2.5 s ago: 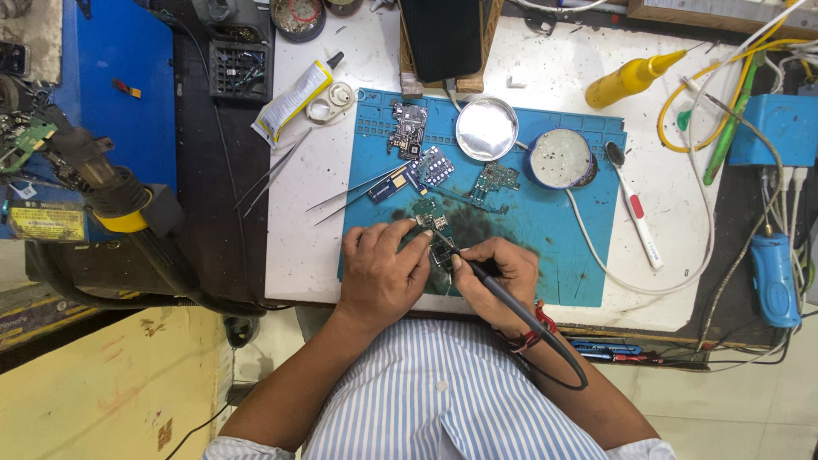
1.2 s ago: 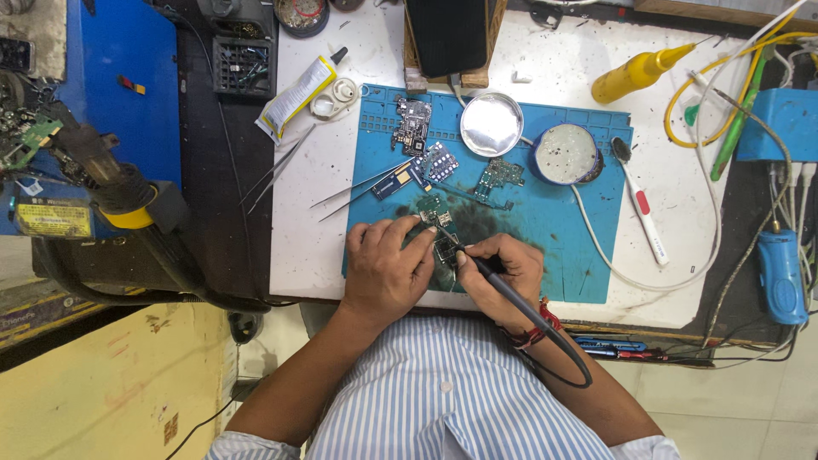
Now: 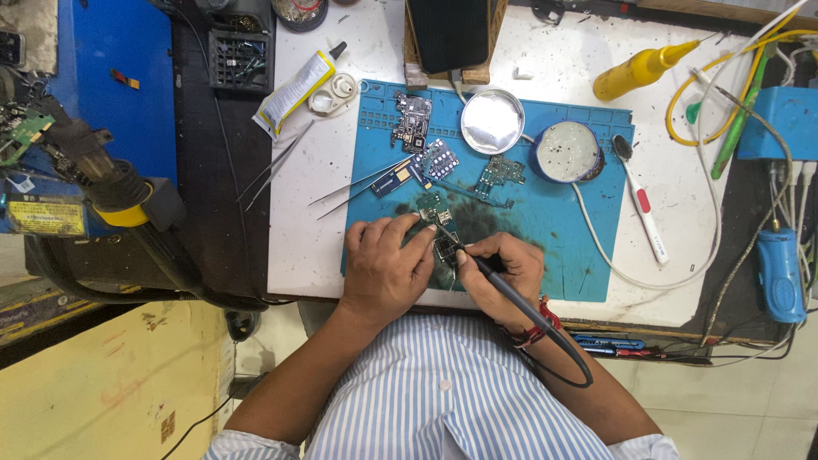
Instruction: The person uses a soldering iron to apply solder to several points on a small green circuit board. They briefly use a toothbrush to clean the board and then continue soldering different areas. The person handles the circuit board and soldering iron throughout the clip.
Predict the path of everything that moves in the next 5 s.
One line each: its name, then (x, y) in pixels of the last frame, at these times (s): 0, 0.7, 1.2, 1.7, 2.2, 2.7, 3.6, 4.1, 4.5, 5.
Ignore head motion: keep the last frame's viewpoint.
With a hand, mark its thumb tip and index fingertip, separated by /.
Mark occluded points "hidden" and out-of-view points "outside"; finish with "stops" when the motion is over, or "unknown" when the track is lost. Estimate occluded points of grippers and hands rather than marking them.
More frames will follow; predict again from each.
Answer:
soldering iron: (495, 279) (495, 280) (496, 280) (499, 279) (502, 277) (519, 271) (534, 268) (526, 269) (498, 275) (505, 278)
left hand: (430, 249)/(430, 228) (429, 249)/(430, 229) (430, 249)/(430, 229) (431, 249)/(431, 230) (431, 250)/(431, 230) (426, 256)/(439, 236) (433, 259)/(420, 227) (440, 257)/(421, 213) (434, 256)/(416, 217) (432, 257)/(418, 222)
right hand: (465, 253)/(470, 251) (465, 253)/(470, 252) (465, 254)/(470, 252) (468, 252)/(475, 252) (473, 248)/(479, 248) (491, 238)/(498, 231) (510, 235)/(515, 223) (494, 241)/(501, 237) (467, 249)/(473, 247) (476, 251)/(481, 251)

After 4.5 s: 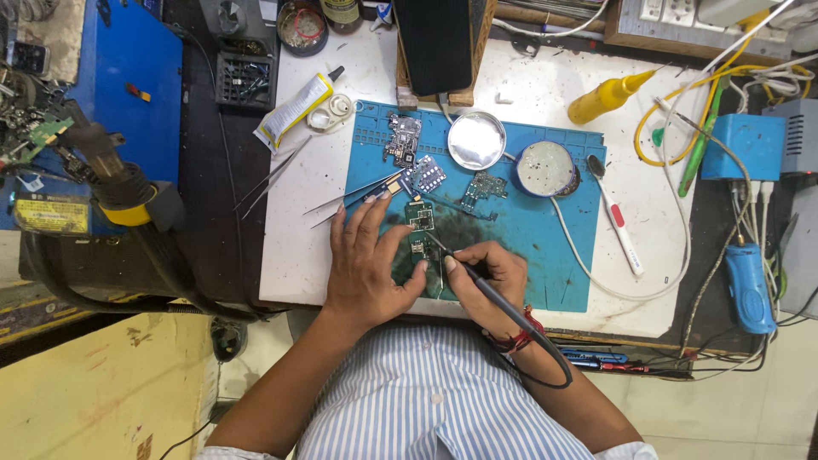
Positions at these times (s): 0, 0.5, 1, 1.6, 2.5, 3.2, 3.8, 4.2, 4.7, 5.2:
left hand: (423, 265)/(406, 229) (420, 267)/(408, 233) (427, 272)/(414, 249) stops

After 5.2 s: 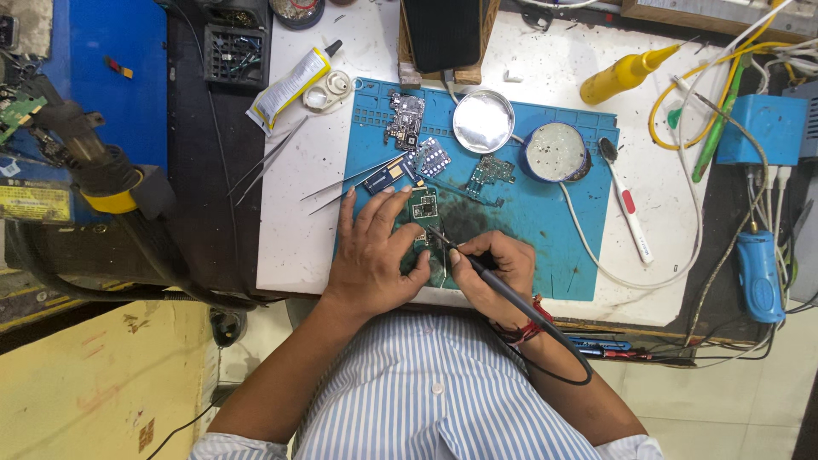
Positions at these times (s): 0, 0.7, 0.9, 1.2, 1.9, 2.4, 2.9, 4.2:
soldering iron: (489, 277) (503, 267) (506, 267) (507, 266) (494, 276) (492, 273) (497, 266) (489, 279)
left hand: (427, 256)/(415, 234) (438, 262)/(408, 220) (439, 261)/(413, 212) (424, 255)/(419, 214) (424, 252)/(421, 222) (424, 249)/(422, 223) (401, 240)/(408, 223) (429, 253)/(422, 224)
right hand: (456, 253)/(464, 252) (471, 244)/(477, 242) (472, 240)/(478, 238) (473, 240)/(480, 238) (460, 246)/(469, 244) (461, 240)/(470, 240) (467, 237)/(476, 232) (459, 253)/(467, 249)

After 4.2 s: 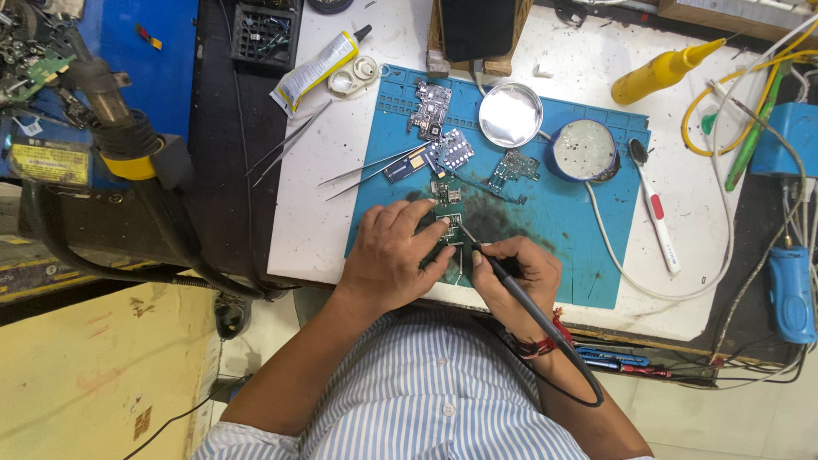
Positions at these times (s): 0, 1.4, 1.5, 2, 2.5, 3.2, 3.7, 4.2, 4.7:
soldering iron: (510, 284) (509, 281) (509, 279) (509, 276) (508, 263) (504, 236) (506, 239) (508, 257) (520, 271)
small green circuit board: (449, 217) (449, 216) (449, 215) (448, 213) (445, 206) (439, 193) (439, 193) (439, 193) (449, 207)
left hand: (448, 253)/(443, 222) (448, 251)/(441, 222) (447, 252)/(440, 223) (447, 251)/(440, 220) (445, 245)/(439, 212) (362, 307)/(373, 322) (345, 285)/(383, 306) (365, 278)/(391, 291) (453, 253)/(441, 218)
right hand: (479, 255)/(488, 251) (481, 250)/(488, 247) (481, 250)/(488, 247) (480, 248)/(487, 245) (482, 239)/(488, 235) (478, 215)/(485, 211) (479, 216)/(487, 212) (482, 230)/(489, 225) (487, 244)/(493, 239)

